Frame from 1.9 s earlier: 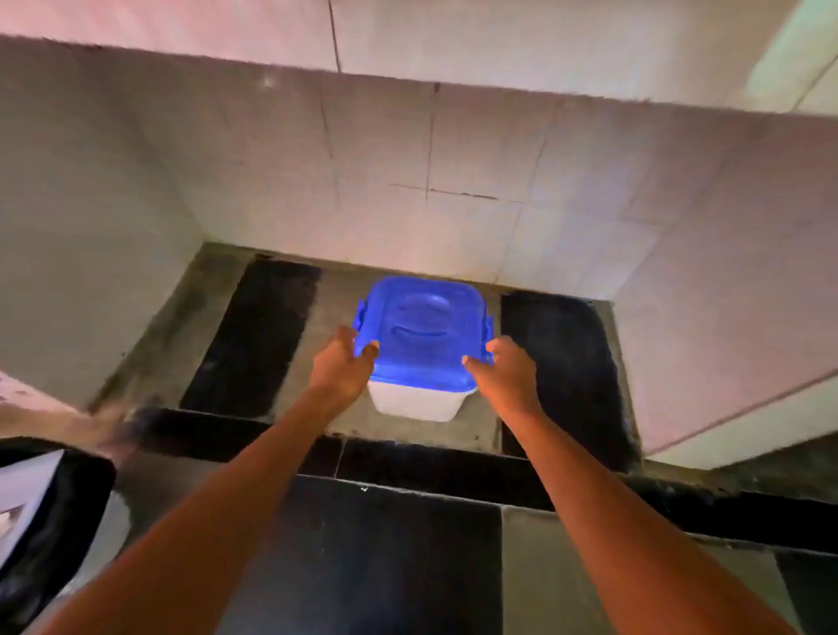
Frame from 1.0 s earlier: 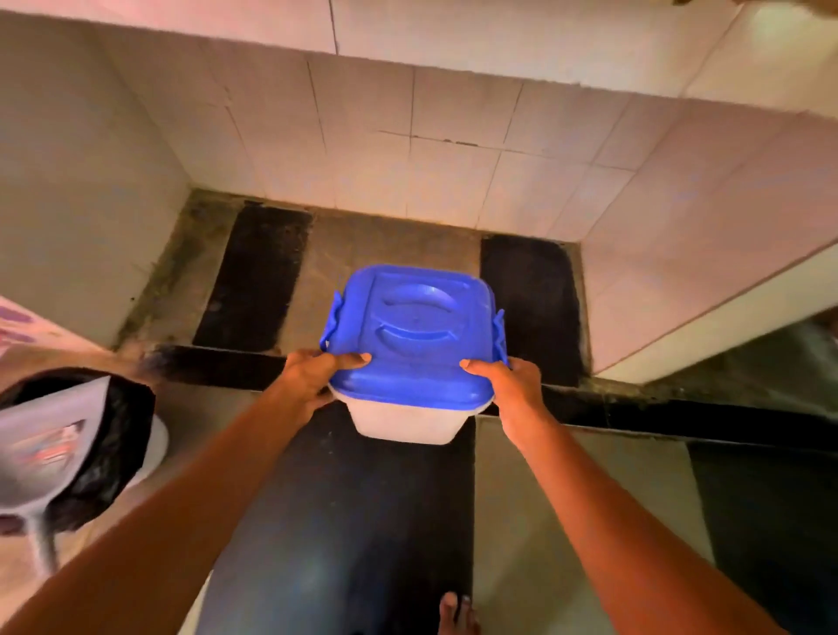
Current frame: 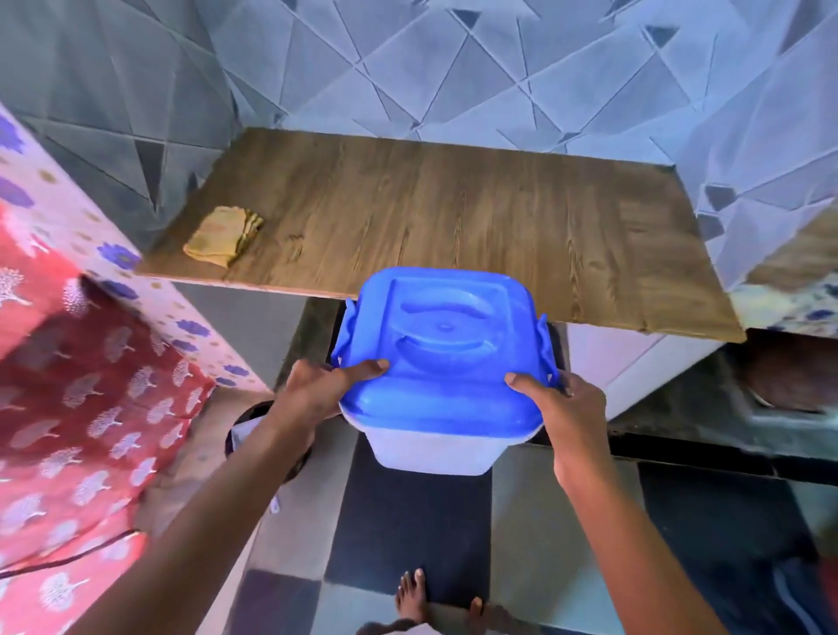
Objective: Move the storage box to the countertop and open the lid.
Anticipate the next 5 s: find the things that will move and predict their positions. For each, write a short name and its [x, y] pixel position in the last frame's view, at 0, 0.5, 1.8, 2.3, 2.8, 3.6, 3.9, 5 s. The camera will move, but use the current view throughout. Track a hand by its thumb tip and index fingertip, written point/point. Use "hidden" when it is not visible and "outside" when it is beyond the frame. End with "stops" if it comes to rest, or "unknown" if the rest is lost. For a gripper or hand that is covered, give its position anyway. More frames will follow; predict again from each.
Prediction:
translucent plastic storage box: [437, 439] [478, 252] [471, 155] [469, 172] [470, 173] [471, 173] [471, 174] [467, 134]
blue plastic lid: [443, 347] [512, 134] [485, 65] [481, 82] [484, 84] [483, 85] [481, 84] [479, 61]
left hand: [392, 366]/[368, 379] [428, 148]/[393, 179] [439, 89]/[399, 74] [447, 74]/[426, 66] [440, 72]/[422, 67] [421, 69]/[409, 97] [420, 72]/[412, 99] [414, 38]/[436, 54]
right hand: [507, 377]/[524, 385] [569, 175]/[588, 206] [542, 58]/[542, 101] [542, 87]/[537, 104] [540, 93]/[539, 101] [548, 75]/[534, 94] [539, 88]/[528, 102] [530, 74]/[520, 87]

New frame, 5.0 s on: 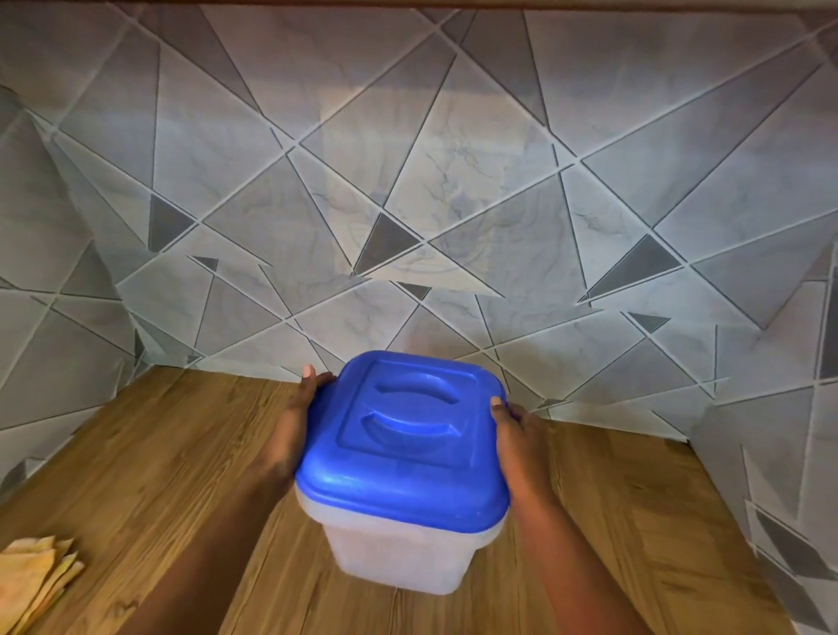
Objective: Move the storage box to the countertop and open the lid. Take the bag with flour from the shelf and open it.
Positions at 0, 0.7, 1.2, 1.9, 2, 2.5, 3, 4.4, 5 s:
blue plastic lid: [409, 432] [592, 439] [605, 526] [601, 534] stops
left hand: [318, 369]/[354, 381] [400, 458]/[401, 449] [395, 453]/[395, 438] [389, 447]/[395, 429] [384, 444]/[392, 427] [300, 358]/[310, 343] outside outside unknown
right hand: [495, 399]/[482, 411] [655, 523]/[664, 520] [629, 588]/[638, 588] [602, 557]/[602, 552] [577, 532]/[577, 520] [415, 363]/[410, 353] [32, 80]/[13, 72] outside outside

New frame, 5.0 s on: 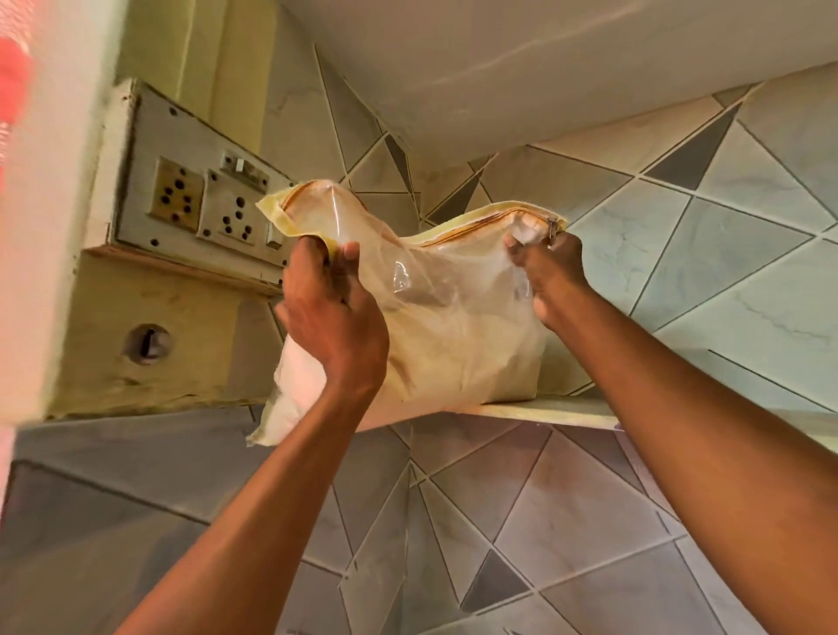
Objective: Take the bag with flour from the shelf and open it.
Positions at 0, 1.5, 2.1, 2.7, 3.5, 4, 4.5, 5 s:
clear zip bag of flour: [416, 321] outside outside outside outside outside outside outside
left hand: [341, 241]/[341, 269] outside outside outside outside outside outside outside
right hand: [503, 239]/[520, 234] outside outside outside outside outside outside outside

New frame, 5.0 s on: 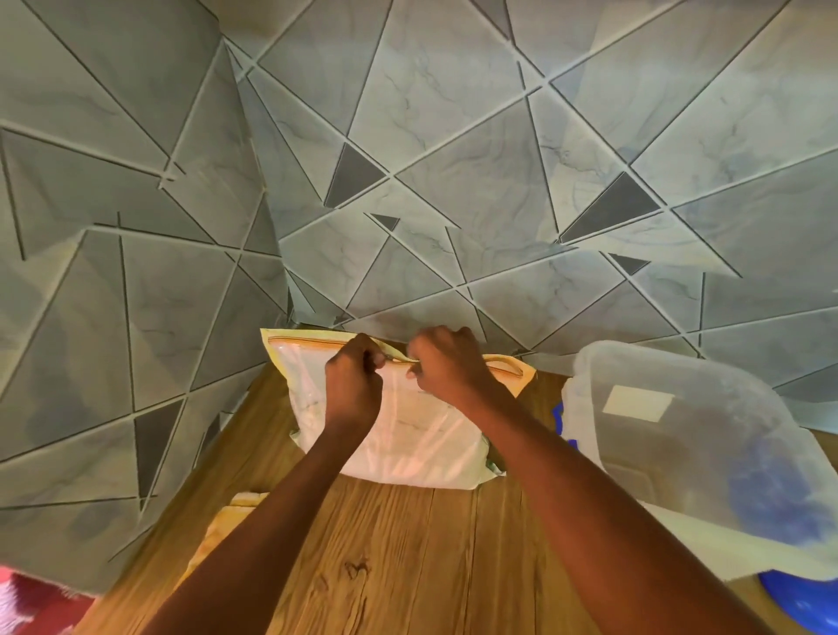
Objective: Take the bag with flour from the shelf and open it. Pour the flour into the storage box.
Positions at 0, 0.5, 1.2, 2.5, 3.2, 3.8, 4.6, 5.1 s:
clear zip bag of flour: [397, 416] [382, 417] [379, 412] [365, 300] [491, 265] [621, 261] [630, 255] [630, 256]
left hand: [361, 369]/[379, 360] [302, 369]/[320, 352] [248, 336]/[253, 344] [186, 237]/[237, 254] [277, 126]/[292, 152] [406, 99]/[394, 134] [457, 52]/[445, 99] [473, 43]/[460, 79]
right hand: [411, 366]/[412, 350] [364, 369]/[365, 344] [341, 363]/[350, 355] [389, 195]/[421, 218] [616, 116]/[641, 170] [740, 151]/[788, 197] [764, 183]/[804, 229] [751, 208]/[799, 249]

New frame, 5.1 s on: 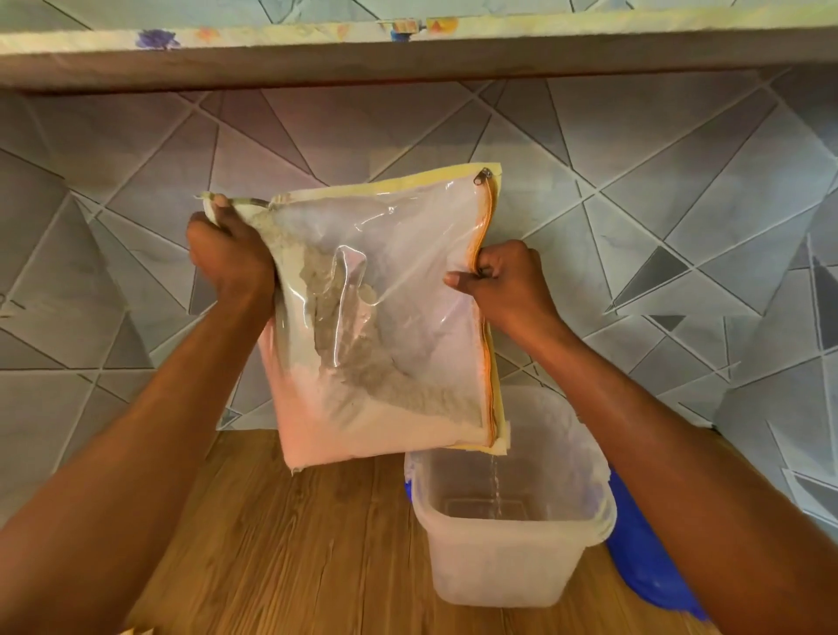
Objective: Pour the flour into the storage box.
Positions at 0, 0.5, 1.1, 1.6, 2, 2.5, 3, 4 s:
clear zip bag of flour: [377, 318] [386, 314] [393, 308] [399, 311] [399, 310] [409, 305] [412, 305] [420, 307]
left hand: [218, 197]/[229, 216] [232, 177]/[249, 200] [249, 169]/[261, 188] [257, 166]/[267, 186] [263, 153]/[272, 178] [282, 140]/[281, 159] [291, 131]/[284, 149] [304, 146]/[294, 158]
right hand: [439, 274]/[476, 296] [459, 280]/[503, 295] [469, 286]/[507, 302] [475, 300]/[497, 300] [484, 296]/[511, 311] [498, 297]/[516, 314] [502, 301]/[526, 319] [506, 313]/[517, 310]

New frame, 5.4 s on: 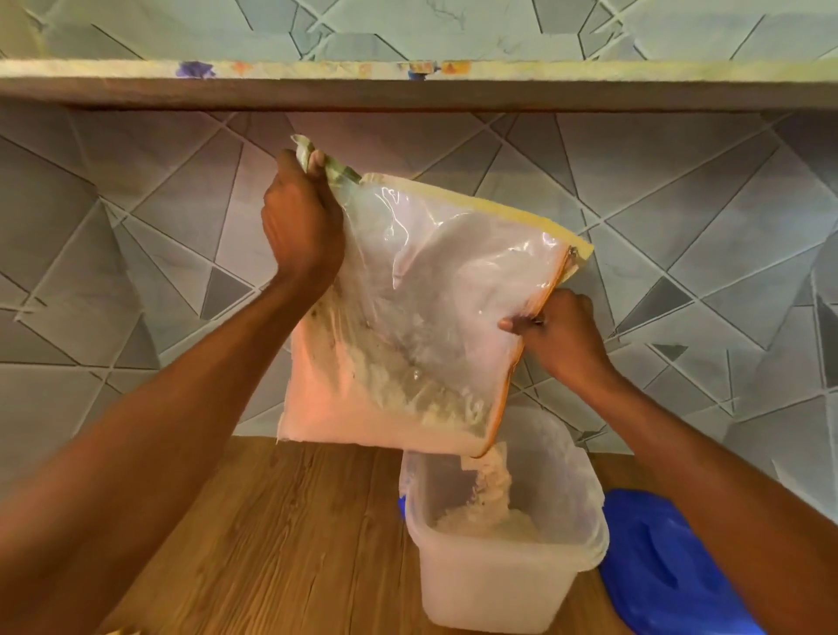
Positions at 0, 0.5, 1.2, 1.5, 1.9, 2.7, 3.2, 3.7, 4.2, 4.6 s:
clear zip bag of flour: [416, 314] [407, 326] [411, 324] [410, 316] [405, 320] [423, 327] [424, 337] [409, 336] [399, 336] [409, 339]
left hand: [313, 157]/[305, 166] [337, 167]/[327, 170] [323, 171]/[315, 171] [300, 170]/[292, 170] [291, 164]/[285, 174] [320, 165]/[322, 182] [331, 166]/[334, 183] [312, 169]/[323, 188] [276, 238]/[302, 255] [281, 411]/[292, 414]
right hand: [499, 320]/[516, 315] [476, 326]/[492, 329] [479, 319]/[504, 335] [489, 306]/[510, 326] [484, 310]/[508, 332] [509, 247]/[564, 192] [381, 218]/[415, 196] [360, 199]/[377, 204] [359, 194]/[371, 208] [375, 195]/[388, 201]

